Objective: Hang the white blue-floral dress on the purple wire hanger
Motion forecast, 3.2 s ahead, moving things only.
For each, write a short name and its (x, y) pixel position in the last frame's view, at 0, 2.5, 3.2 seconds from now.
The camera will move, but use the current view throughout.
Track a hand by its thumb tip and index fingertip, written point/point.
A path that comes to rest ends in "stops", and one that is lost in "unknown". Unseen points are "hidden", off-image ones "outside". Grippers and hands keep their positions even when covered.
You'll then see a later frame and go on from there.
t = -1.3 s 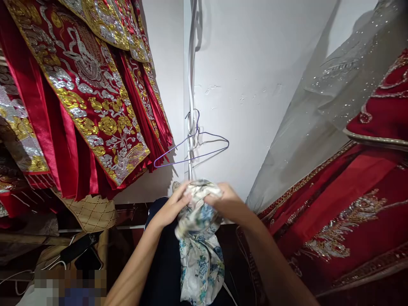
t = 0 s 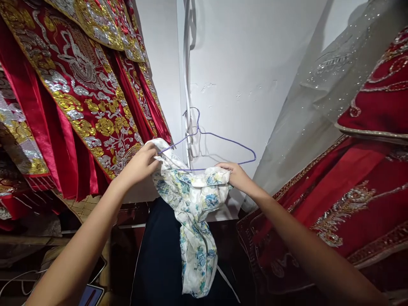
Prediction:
white blue-floral dress: (194, 217) (183, 205) (189, 211)
purple wire hanger: (203, 150) (179, 132) (187, 148)
left hand: (159, 163)/(159, 164) (170, 172)/(174, 167) (182, 211)/(173, 200)
right hand: (219, 177)/(210, 172) (201, 147)/(206, 125) (198, 211)/(196, 217)

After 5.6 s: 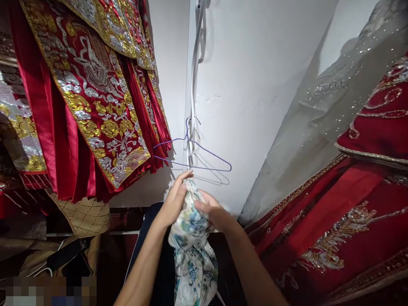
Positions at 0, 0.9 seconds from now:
white blue-floral dress: (193, 240) (189, 226)
left hand: (189, 188)/(197, 181) (158, 164)/(162, 158)

